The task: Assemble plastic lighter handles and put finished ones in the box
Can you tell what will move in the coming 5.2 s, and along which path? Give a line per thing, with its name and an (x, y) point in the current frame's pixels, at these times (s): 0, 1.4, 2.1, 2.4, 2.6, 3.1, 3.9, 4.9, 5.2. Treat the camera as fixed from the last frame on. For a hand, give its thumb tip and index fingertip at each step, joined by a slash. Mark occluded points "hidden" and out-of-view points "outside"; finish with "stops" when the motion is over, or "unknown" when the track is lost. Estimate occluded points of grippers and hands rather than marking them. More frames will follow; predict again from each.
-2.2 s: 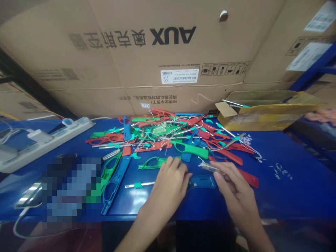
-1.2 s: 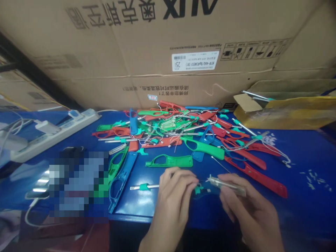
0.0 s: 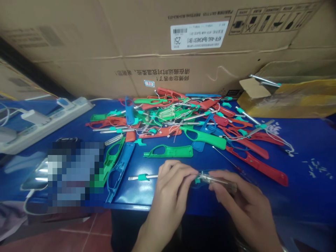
clear lighter gas tank: (219, 182) (217, 183) (214, 184) (219, 182) (220, 179) (222, 171) (225, 174) stops
left hand: (191, 175)/(200, 175) (190, 176)/(198, 177) (189, 178)/(198, 180) (192, 176)/(199, 171) (181, 176)/(187, 169) (183, 181)/(184, 170) (187, 174)/(190, 168) (192, 175)/(196, 173) (203, 192)/(195, 173)
right hand: (213, 185)/(210, 178) (210, 189)/(206, 179) (208, 187)/(202, 179) (213, 184)/(208, 178) (214, 181)/(213, 175) (216, 172)/(215, 169) (220, 173)/(220, 174) (218, 176)/(216, 173) (218, 176)/(216, 174)

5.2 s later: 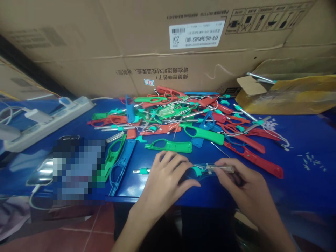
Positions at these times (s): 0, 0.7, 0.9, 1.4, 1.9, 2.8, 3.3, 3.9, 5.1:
clear lighter gas tank: (222, 169) (220, 166) (219, 165) (220, 167) (218, 163) stops
left hand: (202, 184)/(194, 167) (202, 183)/(194, 168) (202, 183)/(194, 169) (202, 183)/(194, 170) (201, 181)/(200, 166) (199, 180)/(200, 167) (198, 179)/(200, 167) (197, 178)/(195, 168) (179, 171)/(180, 163)
right hand: (216, 170)/(214, 168) (224, 167)/(217, 164) (222, 169)/(216, 166) (220, 169)/(212, 164) (224, 167)/(210, 163) (223, 170)/(204, 167) (228, 171)/(203, 165) (226, 172)/(200, 166) (206, 175)/(203, 150)

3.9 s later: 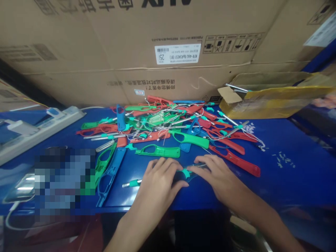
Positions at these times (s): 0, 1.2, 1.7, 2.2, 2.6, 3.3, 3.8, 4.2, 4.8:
blue handle cover half: (191, 136) (191, 136) (191, 136) (180, 143) (196, 131) (197, 168) (193, 169) (192, 170) (190, 171)
green handle half: (191, 139) (191, 139) (191, 139) (187, 136) (198, 117) (219, 129) stops
left hand: (186, 183)/(183, 173) (168, 177)/(168, 169) (165, 175)/(166, 168) (163, 174)/(166, 169) (163, 173)/(165, 168) (165, 178)/(165, 162) (164, 171)/(169, 166) (166, 175)/(169, 171) (167, 173)/(169, 170)
right hand: (212, 175)/(188, 170) (192, 178)/(189, 155) (187, 145)/(178, 140) (185, 143)/(176, 139) (201, 137)/(202, 120) (214, 175)/(214, 159) (212, 176)/(206, 161) (209, 175)/(203, 163) (206, 177)/(200, 165)

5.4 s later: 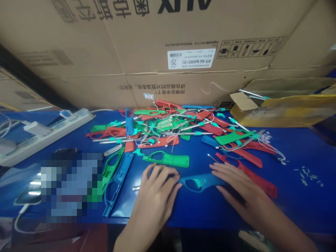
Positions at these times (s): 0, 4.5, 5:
blue lighter body with metal nozzle: (193, 184) (192, 190) (177, 177)
blue handle cover half: (203, 181) (197, 201) (185, 187)
left hand: (180, 181)/(184, 181) (190, 176)/(209, 191) (170, 170)/(181, 166)
right hand: (219, 188)/(212, 173) (194, 208)/(183, 212) (188, 198)/(185, 212)

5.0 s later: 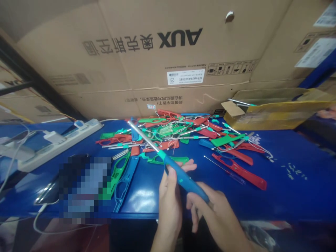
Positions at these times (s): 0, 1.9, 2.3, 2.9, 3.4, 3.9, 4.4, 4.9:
blue lighter body with metal nozzle: (177, 173) (163, 172) (165, 174) (171, 167) (168, 167) (170, 167) (170, 168) (167, 168)
blue handle cover half: (185, 181) (167, 180) (168, 181) (174, 174) (171, 175) (174, 174) (174, 175) (170, 175)
left hand: (171, 166)/(181, 164) (151, 164)/(173, 163) (155, 164)/(175, 161) (166, 160)/(178, 158) (160, 162)/(176, 160) (163, 164)/(181, 175) (162, 163)/(181, 176) (159, 162)/(175, 159)

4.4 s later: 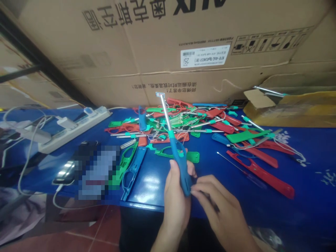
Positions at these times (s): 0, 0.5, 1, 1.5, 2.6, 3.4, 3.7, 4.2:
screwdriver with dark red handle: (242, 170) (242, 170) (242, 170) hidden (227, 192) (226, 194) (227, 195) (229, 197)
small silver screw: (191, 190) (186, 188) (187, 186) (186, 188) (186, 183) (187, 186) (187, 187) (188, 189)
left hand: (171, 158)/(191, 173) (167, 156)/(185, 154) (167, 156)/(182, 153) (172, 159)/(182, 153) (175, 156)/(183, 164) (176, 156)/(184, 165) stops
right hand: (197, 190)/(192, 195) (201, 198)/(186, 193) (212, 193)/(207, 175) unknown

